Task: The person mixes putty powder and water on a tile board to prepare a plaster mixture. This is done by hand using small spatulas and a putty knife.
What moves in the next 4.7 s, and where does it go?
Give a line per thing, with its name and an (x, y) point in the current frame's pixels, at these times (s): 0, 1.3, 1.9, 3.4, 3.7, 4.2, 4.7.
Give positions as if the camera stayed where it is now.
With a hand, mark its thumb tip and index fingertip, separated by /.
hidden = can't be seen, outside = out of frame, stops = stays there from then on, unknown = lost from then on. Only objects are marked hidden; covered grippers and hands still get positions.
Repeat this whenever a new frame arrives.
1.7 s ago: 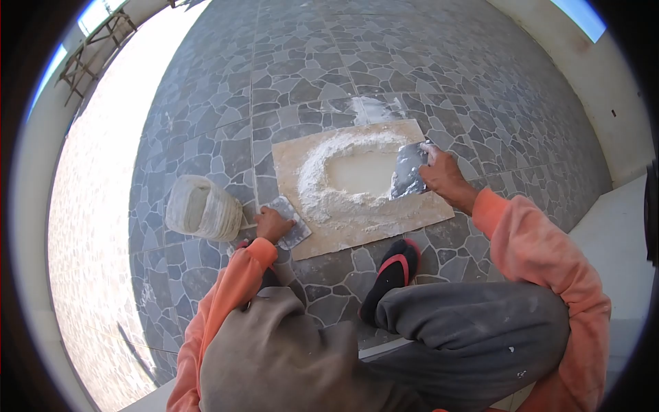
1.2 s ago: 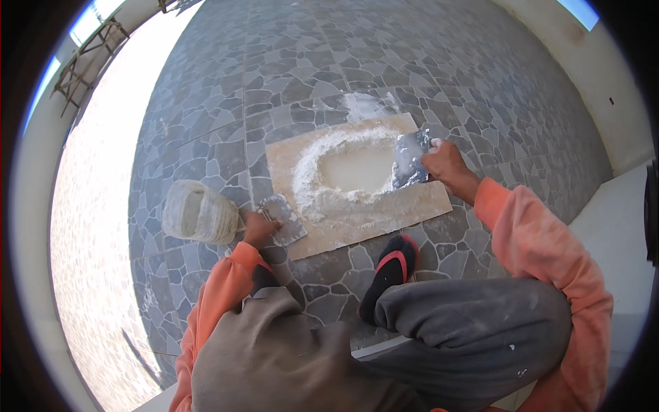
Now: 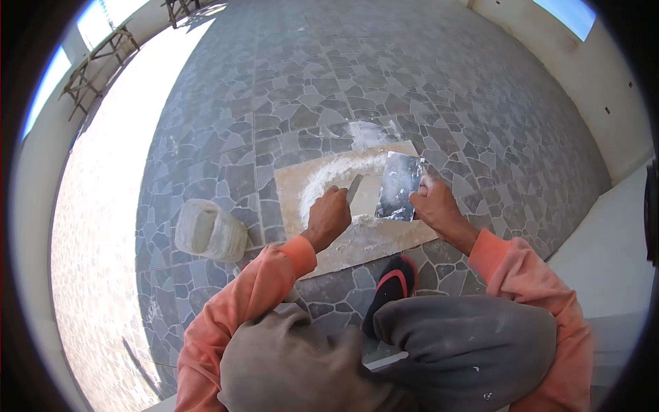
wide metal putty scraper: (399, 186) (386, 135) (349, 135) (345, 151) (348, 151) (353, 154) (361, 140)
putty-stained metal scraper: (354, 188) hidden (336, 279) (350, 291) (354, 293) (356, 295) (348, 288)
left hand: (345, 205)/(342, 201) (304, 272)/(312, 263) (322, 292)/(323, 284) (337, 301)/(340, 293) (340, 304)/(344, 295) (340, 306)/(344, 297) (335, 297)/(339, 290)
right hand: (413, 196)/(412, 190) (409, 126)/(404, 126) (360, 127)/(355, 127) (353, 143)/(343, 142) (358, 144)/(345, 141) (364, 145)/(351, 142) (371, 131)/(362, 128)

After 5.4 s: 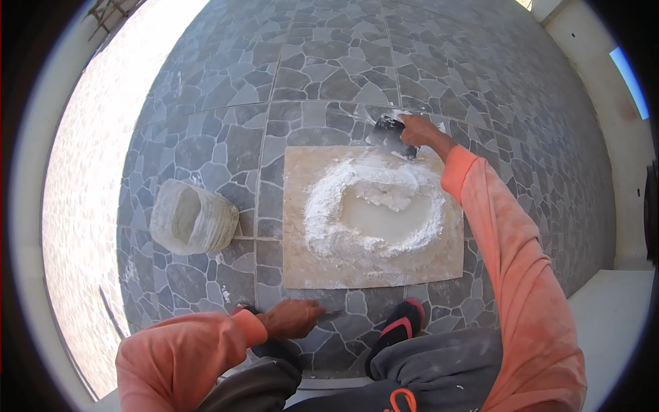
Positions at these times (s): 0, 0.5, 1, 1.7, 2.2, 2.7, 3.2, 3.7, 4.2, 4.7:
wide metal putty scraper: (391, 137) (364, 137) (341, 156) (347, 175) (416, 138) (454, 155) (437, 160) (415, 158) (414, 157) (408, 168)
putty-stained metal scraper: (331, 315) (325, 315) (326, 318) (343, 325) (339, 326) (344, 317) (345, 313) (342, 315) (342, 320) (348, 327)
left hand: (313, 325)/(318, 314) (309, 325)/(312, 315) (310, 330)/(314, 319) (325, 335)/(333, 323) (321, 336)/(327, 326) (326, 324)/(331, 315) (328, 320)/(334, 313) (325, 323)/(330, 314) (325, 328)/(332, 318) (330, 335)/(339, 322)
right hand: (406, 133)/(399, 120) (378, 128)/(369, 126) (353, 147)/(340, 145) (372, 169)/(355, 164) (436, 133)/(427, 120) (472, 153)/(464, 145) (452, 156)/(444, 152) (429, 151)/(420, 147) (430, 151)/(420, 145) (426, 163)/(415, 154)

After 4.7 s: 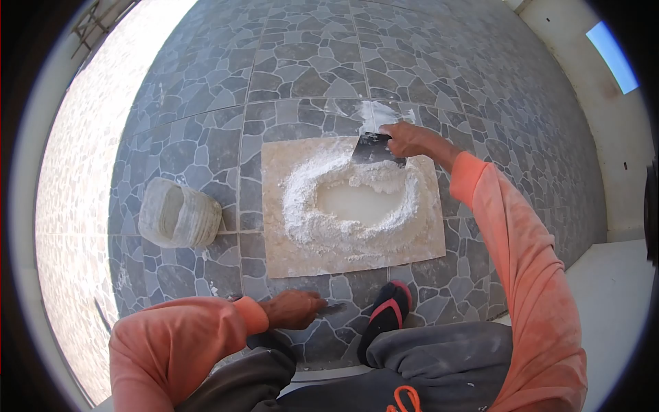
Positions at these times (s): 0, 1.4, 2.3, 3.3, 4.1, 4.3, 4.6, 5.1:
wide metal putty scraper: (376, 150) (428, 247) (399, 252) (358, 245) (366, 270) (360, 269) (348, 265) (329, 256)
putty-stained metal scraper: (332, 309) (333, 311) (331, 317) (327, 319) stops
left hand: (315, 318)/(322, 305) (313, 318)/(319, 310) (312, 321)/(318, 316) (308, 324)/(316, 317) stops
right hand: (392, 143)/(382, 137) (436, 252)/(435, 246) (403, 258)/(404, 248) (365, 252)/(361, 240) (376, 277)/(373, 270) (377, 271)/(372, 269) (367, 268)/(365, 265) (348, 258)/(346, 256)

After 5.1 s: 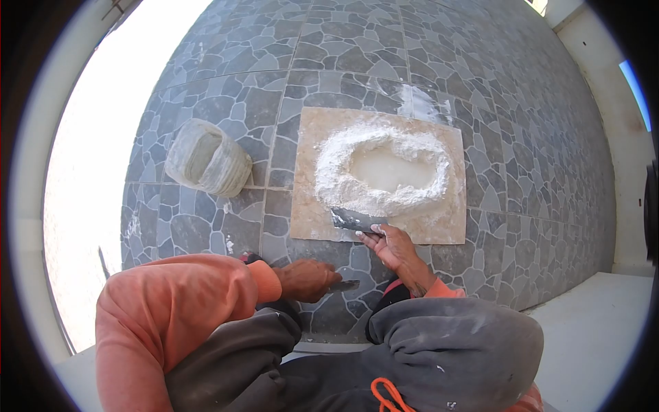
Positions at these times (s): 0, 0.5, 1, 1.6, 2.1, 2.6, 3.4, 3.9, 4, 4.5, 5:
wide metal putty scraper: (357, 220) (346, 199) (358, 216) (389, 233) (404, 224) (431, 216) (456, 198) (455, 217) (457, 213) (460, 192) (458, 169)
right hand: (376, 225)/(375, 223) (369, 203)/(364, 199) (383, 222)/(376, 222) (407, 239)/(404, 237) (428, 225)/(424, 227) (452, 212)/(447, 213) (475, 187)/(469, 191) (470, 206)/(466, 206) (470, 199)/(466, 199) (467, 174)/(466, 179) (464, 151)/(467, 157)

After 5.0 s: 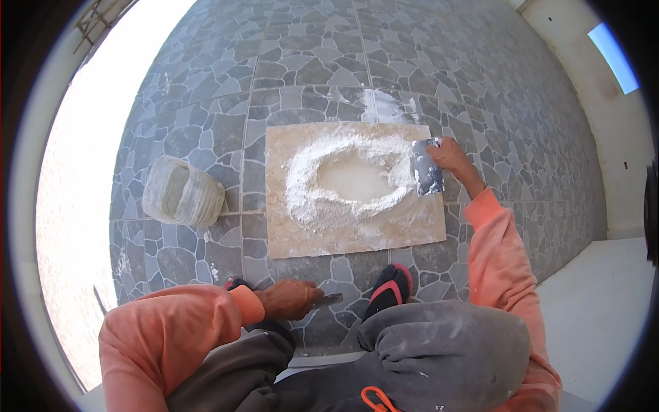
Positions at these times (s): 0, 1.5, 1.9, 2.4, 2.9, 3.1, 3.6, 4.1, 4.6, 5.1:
wide metal putty scraper: (427, 168) (437, 176) (429, 163) (443, 161) (432, 156) (423, 148) (398, 134) (373, 123) (317, 127) (290, 175)
putty-stained metal scraper: (327, 300) (329, 294) (327, 295) (313, 259) (293, 235) (291, 230) (282, 239) (271, 245) (266, 256) (270, 256)
left hand: (309, 308)/(317, 297) (309, 307)/(316, 296) (309, 307)/(316, 296) (295, 268)/(301, 260) (276, 245)/(279, 238) (275, 245)/(278, 238) (269, 255)/(272, 248) (264, 262)/(268, 253) (264, 269)/(268, 258) (271, 266)/(275, 259)
right hand: (431, 149)/(435, 154) (437, 160)/(435, 157) (427, 145)/(431, 136) (446, 146)/(447, 143) (433, 142)/(431, 139) (421, 133)/(419, 132) (390, 123)/(393, 122) (364, 112)/(369, 111) (304, 123)/(304, 123) (299, 166)/(293, 171)

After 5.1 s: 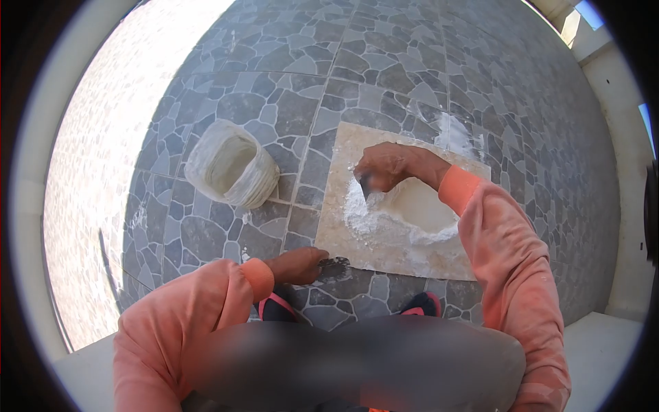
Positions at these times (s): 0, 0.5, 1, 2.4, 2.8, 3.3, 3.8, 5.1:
wide metal putty scraper: (366, 184) (405, 209) (445, 235) (318, 228) (336, 218) (343, 217) (347, 214) (382, 212)
putty-stained metal scraper: (333, 269) (343, 274) (353, 278) (403, 287) (403, 287) (403, 287) (413, 292) (421, 298)
left hand: (317, 271)/(322, 264) (321, 267)/(328, 262) (327, 270)/(333, 263) (305, 238)/(306, 227) (325, 226)/(325, 217) (334, 225)/(335, 219) (338, 220)/(340, 212) (376, 218)/(373, 214)
right hand: (379, 178)/(369, 180) (403, 192)/(393, 194) (467, 242)/(464, 238) (367, 306)/(361, 309) (366, 307)/(360, 310) (361, 285)/(357, 289) (357, 289)/(353, 291) (362, 298)/(356, 301)

